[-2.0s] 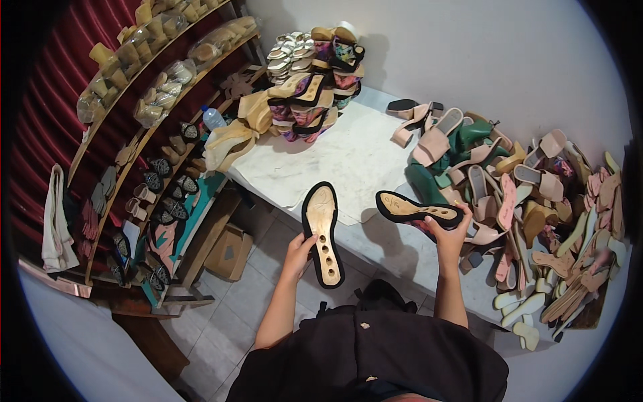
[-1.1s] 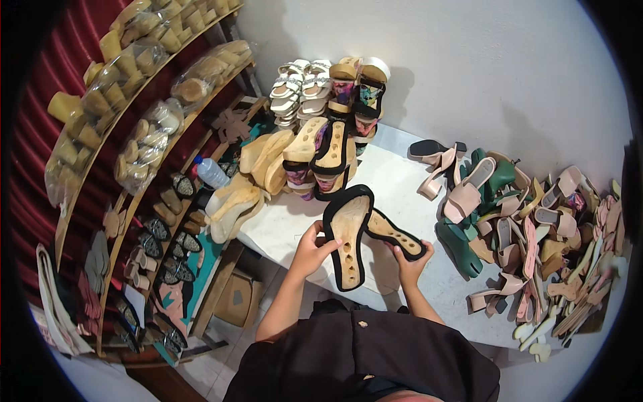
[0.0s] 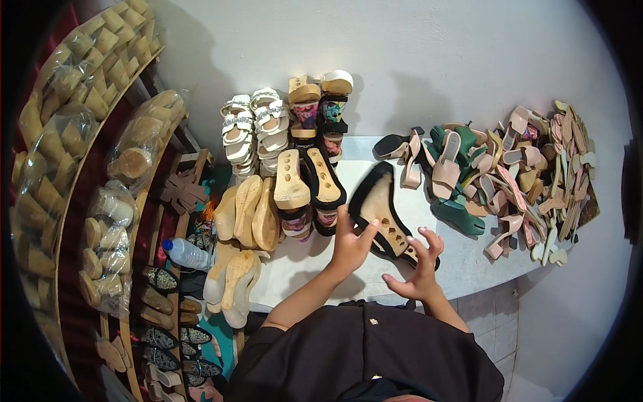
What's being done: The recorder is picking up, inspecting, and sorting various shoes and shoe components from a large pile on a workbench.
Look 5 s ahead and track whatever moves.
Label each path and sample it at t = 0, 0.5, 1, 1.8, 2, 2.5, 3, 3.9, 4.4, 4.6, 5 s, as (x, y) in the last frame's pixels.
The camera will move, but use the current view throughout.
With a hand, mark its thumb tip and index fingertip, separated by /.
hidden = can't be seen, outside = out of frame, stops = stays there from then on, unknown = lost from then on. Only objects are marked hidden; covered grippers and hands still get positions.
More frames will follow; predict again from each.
black-trimmed wedge sole with green floral print: (384, 214) (409, 207) (369, 171) (269, 171) (258, 181) (277, 167) (284, 168) stops
black-trimmed wedge sole with purple floral print: (414, 255) (414, 255) (414, 255) (414, 255) (414, 255) (414, 255) (393, 240) (364, 178) (329, 166) (328, 168) (320, 166)
left hand: (377, 221)/(363, 205) (400, 223)/(384, 208) (316, 211)/(307, 196) (254, 190)/(221, 181) (257, 189)/(229, 196) (292, 162)/(255, 168) (303, 180)/(266, 164) (300, 179)/(257, 152) (301, 181)/(270, 158) stops
right hand: (388, 274)/(413, 236) (416, 227)/(443, 198) (393, 224)/(383, 216) (371, 167)/(382, 139) (383, 187)/(389, 164) (410, 227)/(415, 211) (401, 271)/(407, 233) (371, 187)/(371, 163) (323, 163)/(332, 159) (319, 148)/(329, 149) (326, 191)/(329, 153)

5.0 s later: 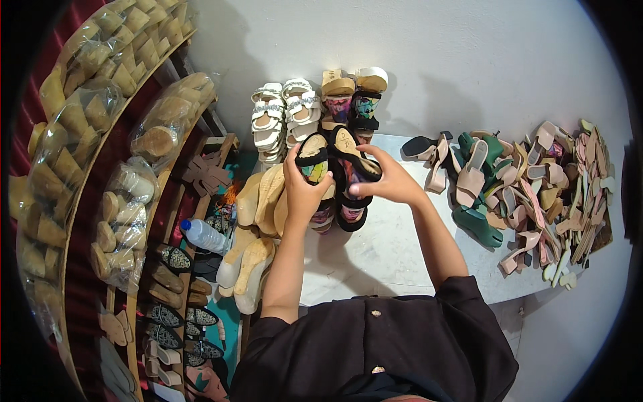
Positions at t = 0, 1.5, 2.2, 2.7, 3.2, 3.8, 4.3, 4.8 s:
left hand: (329, 174)/(298, 146) (329, 175)/(294, 148) (328, 174)/(290, 149) (307, 172)/(291, 153) unknown
right hand: (355, 186)/(360, 149) (359, 184)/(369, 163) (373, 182)/(387, 150) (365, 180)/(362, 169) (373, 178)/(371, 169) (378, 182)/(375, 174) (382, 205)/(381, 198) (380, 195)/(380, 195)

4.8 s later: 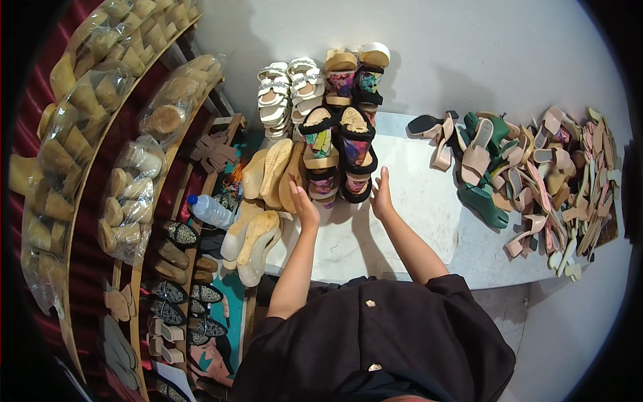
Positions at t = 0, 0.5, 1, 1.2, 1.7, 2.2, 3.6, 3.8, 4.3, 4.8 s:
left hand: (298, 188)/(289, 177) (336, 201)/(304, 189) (360, 216)/(344, 202) (360, 210)/(345, 194) (358, 208)/(347, 197) (362, 211)/(351, 202) (341, 230)/(321, 213) (368, 231)/(351, 212) (458, 232)/(452, 211) (508, 241)/(511, 234)
right hand: (384, 170)/(384, 172) (382, 169)/(372, 163) (382, 170)/(370, 164) (381, 169)/(367, 162) (380, 169)/(365, 162) (379, 171)/(364, 163) (415, 228)/(435, 208) (441, 231)/(458, 215) (506, 237)/(514, 225) (534, 252)/(543, 243)

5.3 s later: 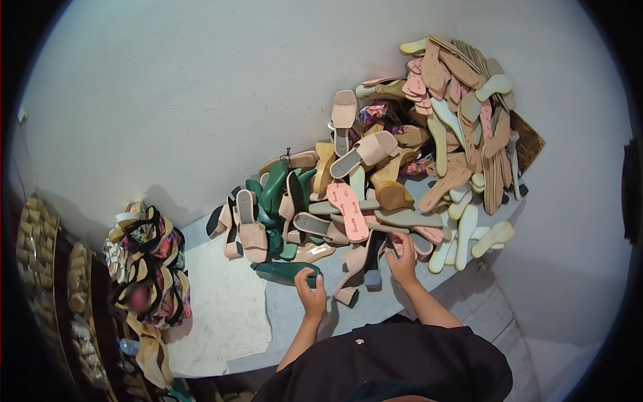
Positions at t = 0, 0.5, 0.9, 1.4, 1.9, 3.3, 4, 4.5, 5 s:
plain wooden wedge sole with holes: (394, 195) (386, 196) (399, 202) (436, 200) (411, 214) (284, 330) (230, 344) (209, 349) (215, 341)
glossy wooden wedge sole with holes and handwritten number: (393, 167) (393, 167) (393, 167) (389, 169) (375, 204) (255, 346) (183, 358) (188, 359) (178, 359)
left hand: (322, 278)/(317, 273) (374, 240)/(362, 228) (372, 230)/(361, 218) (386, 196)/(366, 176) (367, 224)/(352, 222) (264, 366)/(264, 364) (188, 369)/(195, 366) (193, 368)/(199, 368) (200, 375)/(179, 368)
right hand: (388, 253)/(396, 235) (390, 211)/(393, 180) (403, 229)/(399, 217) (457, 213)/(459, 201) (430, 185)/(422, 180) (272, 304)/(272, 295) (222, 317)/(226, 312) (197, 325)/(199, 317) (208, 338)/(218, 320)

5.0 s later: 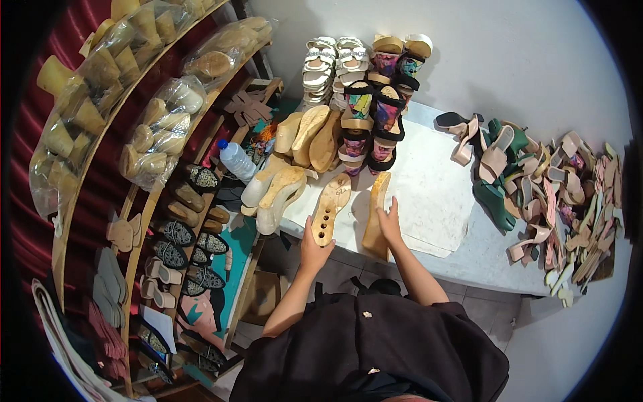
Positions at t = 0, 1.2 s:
right hand: (379, 208)/(397, 198) (363, 250)/(360, 234)

